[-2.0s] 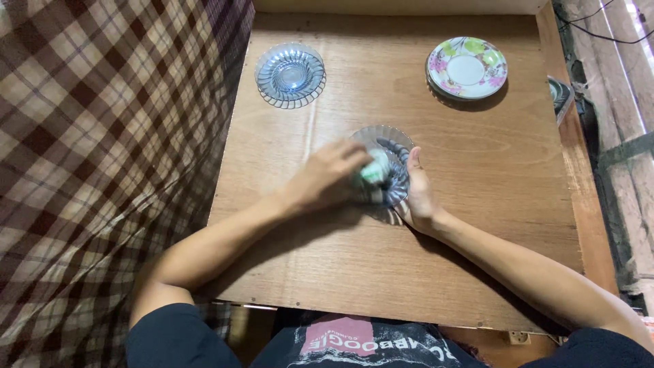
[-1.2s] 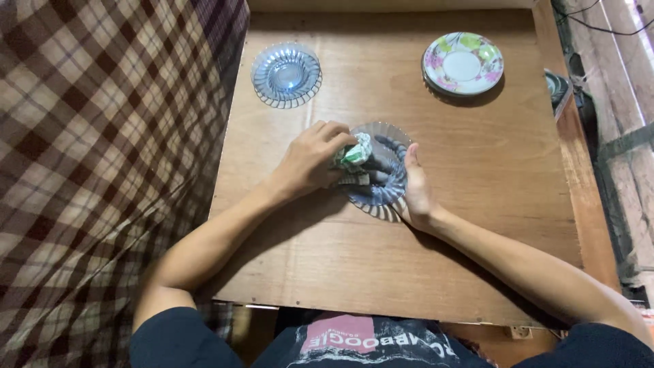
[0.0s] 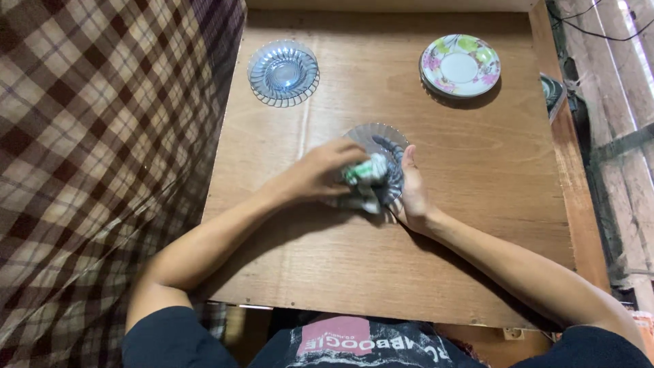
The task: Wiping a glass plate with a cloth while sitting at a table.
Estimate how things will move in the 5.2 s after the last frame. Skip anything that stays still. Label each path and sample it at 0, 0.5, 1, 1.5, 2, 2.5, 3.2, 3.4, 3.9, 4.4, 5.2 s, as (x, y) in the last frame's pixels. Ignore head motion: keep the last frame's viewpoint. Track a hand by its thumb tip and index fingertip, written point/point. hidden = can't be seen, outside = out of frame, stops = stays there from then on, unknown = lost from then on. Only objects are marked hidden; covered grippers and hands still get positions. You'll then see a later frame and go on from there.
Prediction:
green and white cloth: (364, 177) (356, 162) (349, 151) (354, 155) (353, 163) (364, 172) (375, 181) (353, 135) (350, 139) (357, 149) (367, 185)
left hand: (353, 193)/(367, 161) (347, 175)/(356, 152) (337, 165)/(348, 141) (344, 167)/(350, 145) (334, 177)/(350, 152) (346, 187)/(358, 161) (365, 184)/(377, 169) (344, 133)/(351, 122) (331, 144)/(348, 127) (339, 156)/(354, 137) (348, 194)/(368, 176)
right hand: (417, 144)/(377, 135) (416, 146)/(378, 138) (418, 144)/(375, 137) (427, 138)/(369, 138) (426, 144)/(384, 134) (428, 136)/(388, 125) (421, 138)/(384, 129) (420, 137)/(380, 129) (424, 137)/(380, 129) (428, 136)/(382, 131) (429, 132)/(386, 129)

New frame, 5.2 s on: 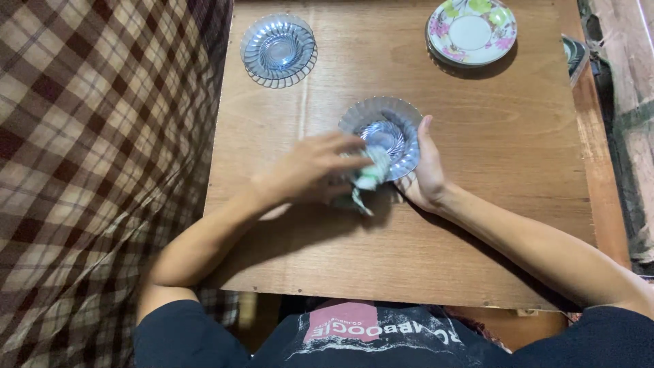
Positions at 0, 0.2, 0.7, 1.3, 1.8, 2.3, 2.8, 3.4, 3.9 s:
green and white cloth: (368, 172) (358, 149) (364, 162) (372, 188) (374, 180) (384, 171) (381, 160) (380, 160) (378, 166)
left hand: (348, 182)/(369, 162) (339, 163)/(356, 144) (346, 178)/(369, 157) (357, 199)/(386, 177) (359, 190)/(388, 168) (386, 198)/(401, 158) (379, 188)/(392, 150) (361, 175)/(373, 161) (361, 184)/(389, 166)
right hand: (432, 113)/(386, 111) (436, 114)/(390, 107) (438, 104)/(389, 119) (439, 121)/(392, 106) (435, 126)/(388, 111) (429, 123)/(370, 126) (427, 125)/(379, 120) (423, 125)/(378, 122) (429, 119)/(380, 113)

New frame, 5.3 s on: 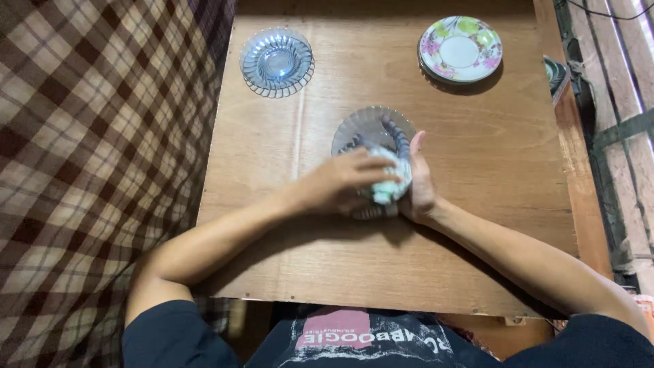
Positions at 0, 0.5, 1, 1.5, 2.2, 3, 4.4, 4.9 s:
green and white cloth: (384, 180) (381, 161) (374, 134) (371, 134) (368, 150) (375, 179) (360, 173) (357, 145)
left hand: (374, 192)/(400, 175) (367, 177)/(393, 154) (366, 154)/(384, 126) (359, 150)/(375, 127) (353, 172)/(367, 147) (358, 195)/(373, 177) (342, 188)/(368, 158) (348, 154)/(367, 139)
right hand: (425, 133)/(381, 121) (430, 133)/(372, 131) (404, 134)/(374, 143) (435, 124)/(370, 121) (420, 131)/(379, 121) (431, 120)/(370, 129) (430, 120)/(375, 125) (429, 126)/(377, 129)

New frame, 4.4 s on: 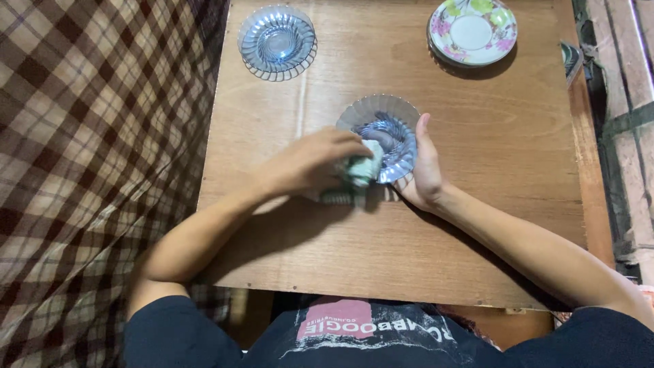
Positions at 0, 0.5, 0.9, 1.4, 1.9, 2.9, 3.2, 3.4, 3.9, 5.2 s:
green and white cloth: (361, 167) (358, 138) (368, 143) (358, 149) (371, 170) (374, 167) (370, 147) (385, 160) (391, 152) (365, 169)
left hand: (342, 183)/(369, 152) (349, 147)/(368, 133) (352, 168)/(367, 114) (341, 165)/(364, 150) (348, 183)/(374, 170) (346, 179)/(373, 163) (355, 156)/(374, 148) (364, 172)/(390, 153) (382, 177)/(383, 165) (347, 184)/(367, 162)
right hand: (433, 113)/(377, 118) (432, 119)/(379, 121) (436, 118)/(376, 122) (434, 113)/(378, 120) (438, 111)/(383, 118) (438, 112)/(378, 122) (432, 124)/(380, 122) (428, 135)/(380, 136) (434, 126)/(378, 126) (440, 121)/(382, 125)

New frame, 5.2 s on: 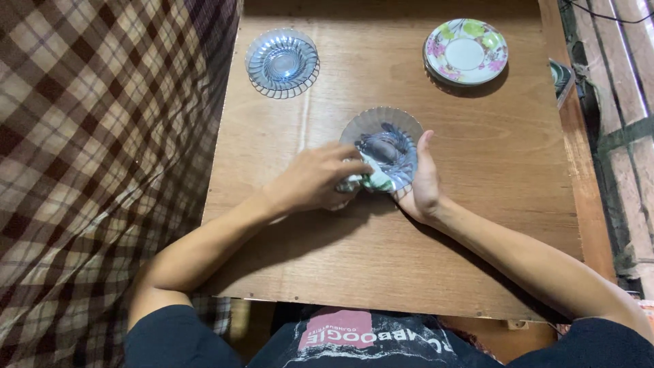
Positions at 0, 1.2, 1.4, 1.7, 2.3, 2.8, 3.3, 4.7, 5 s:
green and white cloth: (366, 176) (376, 168) (370, 159) (379, 170) (382, 160) (386, 126) (385, 128) (372, 152) (355, 142)
left hand: (348, 191)/(368, 170) (358, 187)/(378, 164) (351, 181)/(372, 152) (367, 191)/(386, 170) (368, 184)/(382, 156) (374, 139)/(389, 112) (371, 140)/(385, 119) (352, 171)/(368, 149) (341, 161)/(347, 138)
right hand: (439, 129)/(382, 133) (431, 137)/(385, 126) (434, 135)/(386, 123) (433, 133)/(388, 122) (446, 132)/(388, 123) (431, 126)/(383, 124) (437, 136)/(375, 124) (427, 138)/(385, 129) (426, 133)/(375, 125)

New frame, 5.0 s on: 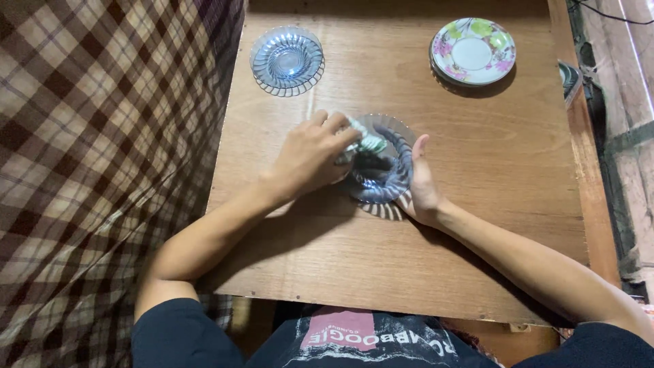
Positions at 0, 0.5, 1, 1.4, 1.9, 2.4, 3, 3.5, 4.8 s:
green and white cloth: (360, 142) (380, 145) (388, 166) (370, 156) (383, 162) (386, 159) (363, 151) (356, 148) (365, 152)
left hand: (345, 161)/(352, 138) (368, 160)/(376, 138) (366, 186)/(386, 161) (352, 168)/(367, 148) (368, 180)/(383, 158) (371, 181)/(394, 156) (349, 169)/(362, 148) (339, 164)/(350, 143) (347, 166)/(366, 144)
right hand: (432, 134)/(381, 126) (426, 141)/(381, 134) (432, 144)/(385, 139) (445, 132)/(388, 122) (434, 143)/(388, 135) (434, 134)/(377, 130) (445, 136)/(393, 120) (445, 139)/(395, 125) (434, 137)/(387, 125)

